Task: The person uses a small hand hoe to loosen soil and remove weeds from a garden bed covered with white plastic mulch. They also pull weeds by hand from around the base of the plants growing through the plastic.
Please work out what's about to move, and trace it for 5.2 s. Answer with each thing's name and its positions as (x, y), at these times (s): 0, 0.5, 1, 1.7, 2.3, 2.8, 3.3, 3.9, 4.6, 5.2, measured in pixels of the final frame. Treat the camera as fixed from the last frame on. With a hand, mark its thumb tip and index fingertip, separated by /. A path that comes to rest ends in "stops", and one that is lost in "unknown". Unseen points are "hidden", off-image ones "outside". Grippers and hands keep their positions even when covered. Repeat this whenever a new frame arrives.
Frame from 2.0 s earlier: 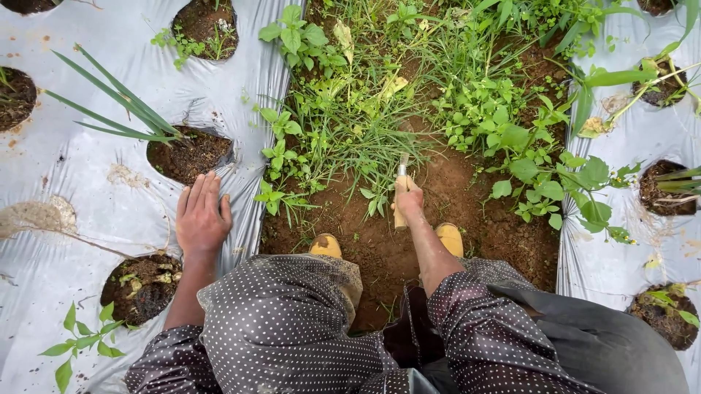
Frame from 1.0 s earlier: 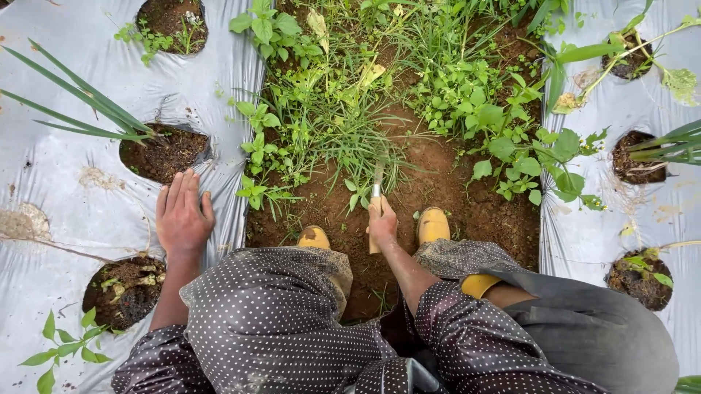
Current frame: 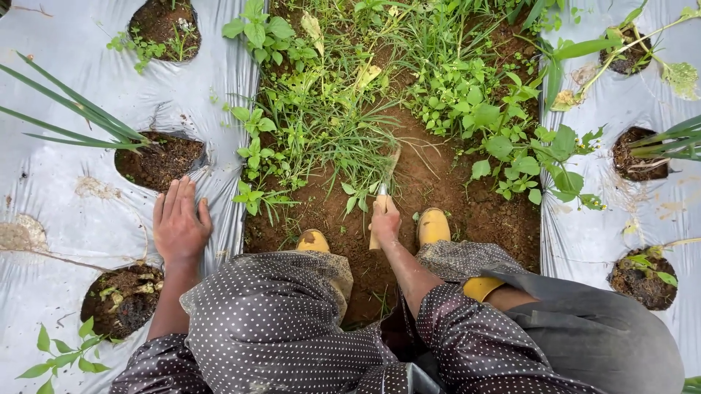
small sickle hoe with wooden handle: (383, 188) (381, 175) (389, 157) (384, 157) (392, 152) (389, 152) (394, 146) (384, 156) (389, 151) (373, 182)
right hand: (378, 203)/(387, 196) (376, 188)/(377, 186) (380, 171)/(383, 171) (378, 173)/(379, 175) (383, 168)/(388, 172) (381, 168)/(385, 169) (380, 161)/(388, 164) (374, 171)/(384, 176) (379, 165)/(386, 166) (366, 198)/(372, 192)

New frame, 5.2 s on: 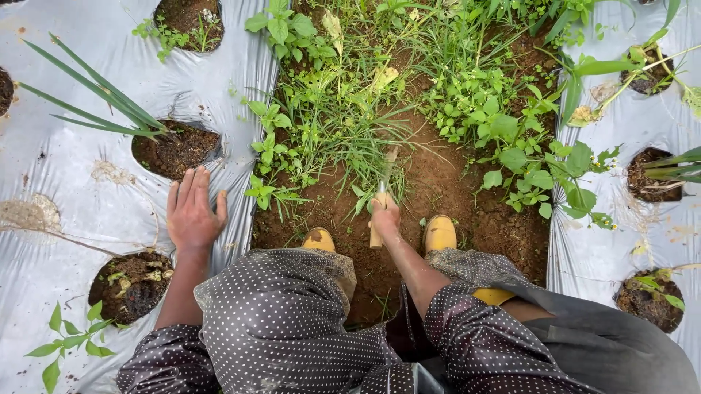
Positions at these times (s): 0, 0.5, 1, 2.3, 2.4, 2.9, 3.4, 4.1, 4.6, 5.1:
small sickle hoe with wooden handle: (382, 186) (403, 198) (405, 194) (384, 167) (384, 170) (381, 177) (380, 177) (377, 180) (382, 184) (388, 192)
right hand: (374, 201)/(380, 196) (390, 211)/(397, 206) (390, 205)/(397, 203) (380, 182)/(385, 176) (381, 187)/(385, 180) (379, 195)/(385, 187) (381, 193)/(384, 185) (377, 194)/(382, 185) (382, 201)/(386, 193) (390, 207)/(395, 198)

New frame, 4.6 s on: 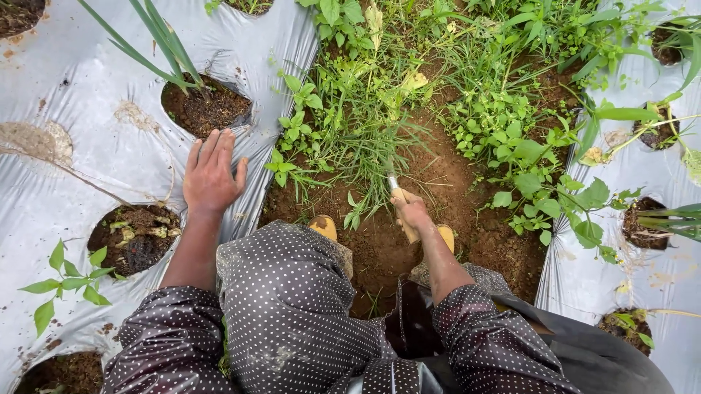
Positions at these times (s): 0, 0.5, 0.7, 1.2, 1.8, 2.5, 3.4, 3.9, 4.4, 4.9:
small sickle hoe with wooden handle: (393, 183) (398, 192) (401, 182) (422, 186) (407, 206) (431, 179) (390, 166) (388, 158) (398, 156) (399, 166)
right hand: (391, 200)/(395, 192) (397, 207)/(403, 199) (395, 197)/(400, 193) (411, 199)/(414, 197) (398, 216)/(407, 214) (422, 190)/(416, 195) (385, 176)/(387, 178) (384, 170)/(386, 172) (394, 169)/(392, 171) (395, 180)/(398, 179)

